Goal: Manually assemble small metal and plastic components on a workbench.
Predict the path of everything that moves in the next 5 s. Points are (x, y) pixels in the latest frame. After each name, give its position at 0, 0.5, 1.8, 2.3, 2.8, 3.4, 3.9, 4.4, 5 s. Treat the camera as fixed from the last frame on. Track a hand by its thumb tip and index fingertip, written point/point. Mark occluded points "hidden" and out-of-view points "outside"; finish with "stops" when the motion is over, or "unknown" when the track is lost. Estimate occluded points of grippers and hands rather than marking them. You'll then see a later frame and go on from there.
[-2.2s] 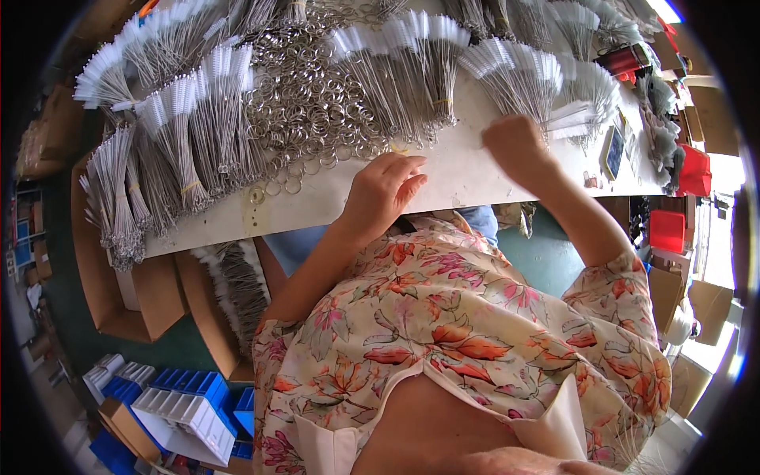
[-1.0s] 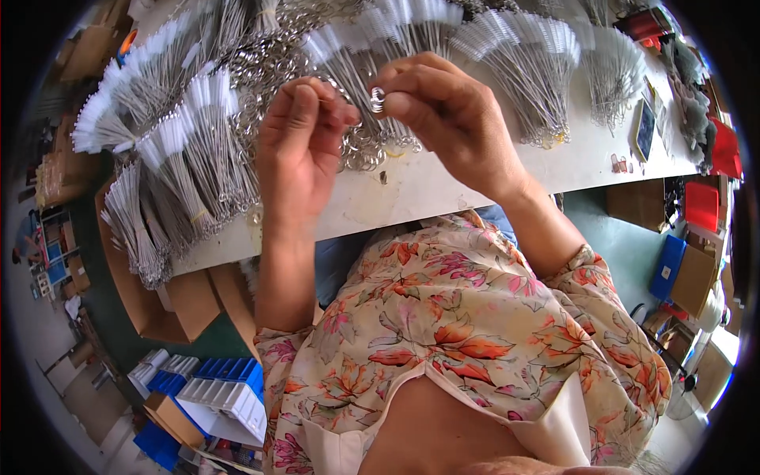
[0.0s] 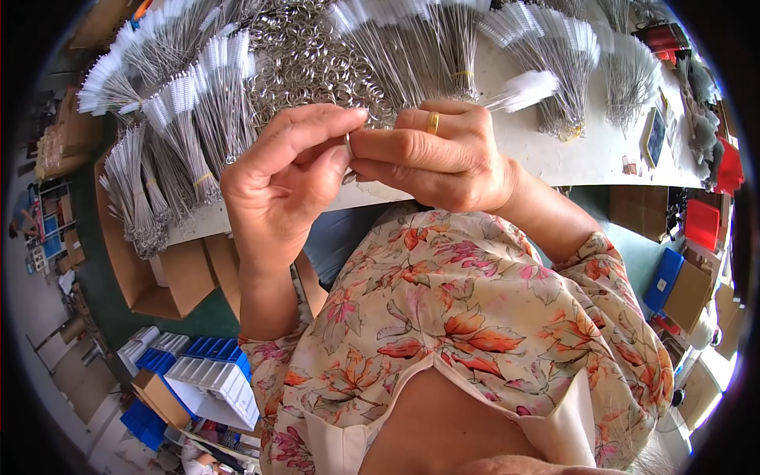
first bunch of white-bristled wire brushes: (499, 101) (332, 114) (435, 140) stops
metal split ring: (348, 145) (332, 120) (362, 174) stops
second bunch of white-bristled wire brushes: hidden hidden (124, 112) (108, 135) (94, 156) (157, 153) (347, 172) (367, 128) (567, 154)
left hand: (343, 150)/(349, 113) (325, 135)/(302, 97) (154, 129)/(150, 142) (156, 177)/(158, 181) (119, 169)/(120, 166) (237, 97)/(260, 83) (375, 77)/(382, 66) (429, 204)/(351, 13) (345, 157)/(331, 148)
right hand: (382, 167)/(371, 158) (347, 116)/(334, 128) (412, 35)/(425, 32) (556, 24)/(552, 23) (623, 28)/(613, 24) (634, 16)/(620, 20) (458, 40)/(427, 27) (376, 130)/(370, 137) (500, 166)/(497, 167)

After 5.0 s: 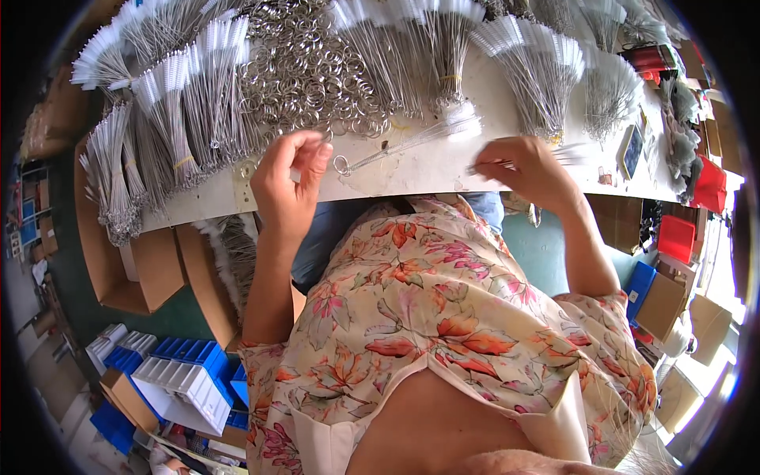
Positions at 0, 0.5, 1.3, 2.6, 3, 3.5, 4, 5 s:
first bunch of white-bristled wire brushes: (410, 141) (463, 150) (435, 179) (362, 171) (344, 180) (276, 190) (231, 243) hidden
metal split ring: (341, 164) (327, 141) (354, 134) (338, 124) (313, 130) (229, 136) hidden hidden
second bunch of white-bristled wire brushes: (549, 158) (348, 167) (380, 151) (366, 171) (352, 181) (283, 188) (232, 242) hidden
left hand: (332, 149)/(318, 139) (322, 143)/(321, 139) (344, 143)/(354, 113) (320, 119)/(330, 117) (290, 116)/(304, 107) (205, 134)/(227, 125) (272, 246)/(272, 247) (156, 51)/(169, 45)
right hand: (483, 167)/(479, 169) (363, 166)/(361, 158) (388, 145)/(381, 158) (355, 126)/(352, 127) (328, 134)/(325, 129) (293, 158)/(296, 140) (350, 172)/(352, 169) (395, 81)/(390, 79)

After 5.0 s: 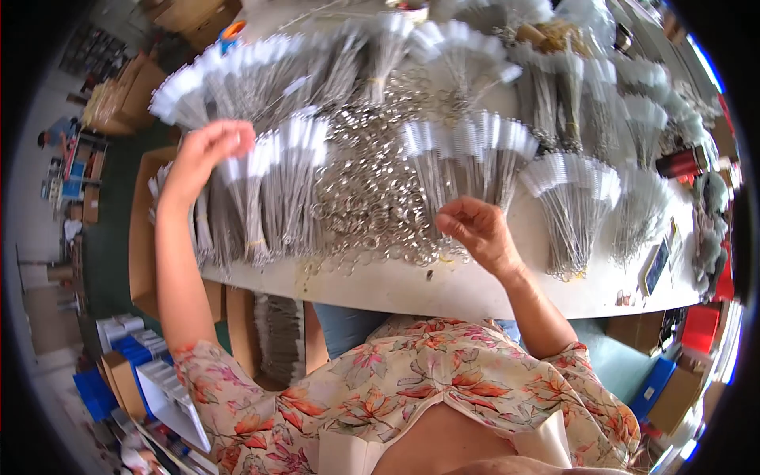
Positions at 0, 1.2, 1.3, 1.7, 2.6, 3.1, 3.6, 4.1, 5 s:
third bunch of white-bristled wire brushes: hidden hidden (302, 51) (331, 38) (308, 132) (460, 131) (455, 293) (535, 283) (445, 259)
left hand: (236, 138)/(247, 131) (297, 74)/(289, 76) (297, 70)/(290, 76) (315, 51)/(304, 53) (302, 172)/(313, 181) (480, 174)/(491, 154) (468, 264)/(480, 255) (449, 298)/(449, 283) (376, 201)/(375, 203)
right hand: (442, 221)/(438, 216) (555, 37)/(552, 41) (544, 68)/(546, 68) (548, 84)/(547, 80) (604, 89)/(608, 87) (561, 128)/(543, 115) (494, 207)/(479, 207) (471, 282)/(467, 279) (450, 257)/(449, 251)

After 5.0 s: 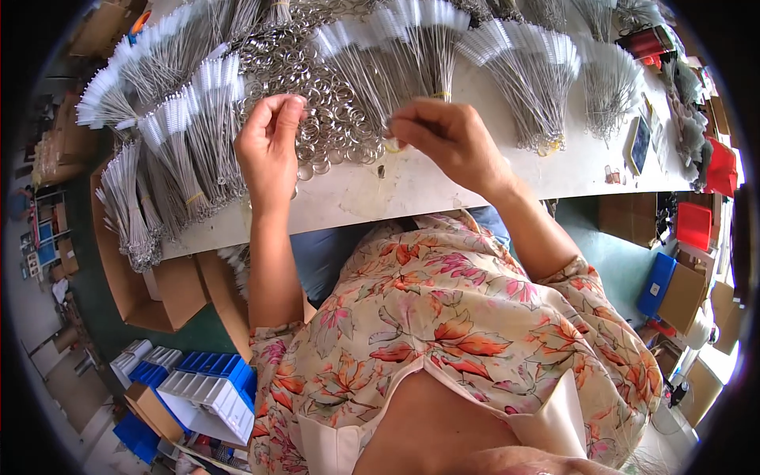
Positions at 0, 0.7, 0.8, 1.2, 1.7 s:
third bunch of white-bristled wire brushes: (392, 140) (445, 138) (447, 137) (316, 165) (297, 178)
metal split ring: (302, 109) (312, 147) (310, 151) (300, 166) (295, 153)
left hand: (300, 101)/(302, 105) (303, 150)/(306, 132) (296, 155)/(301, 132) (302, 174)/(284, 136) (288, 161)/(275, 120)
right hand: (395, 136)/(394, 132) (337, 182)/(333, 171) (336, 184)/(330, 173) (329, 166)/(321, 159) (331, 173)/(304, 166)

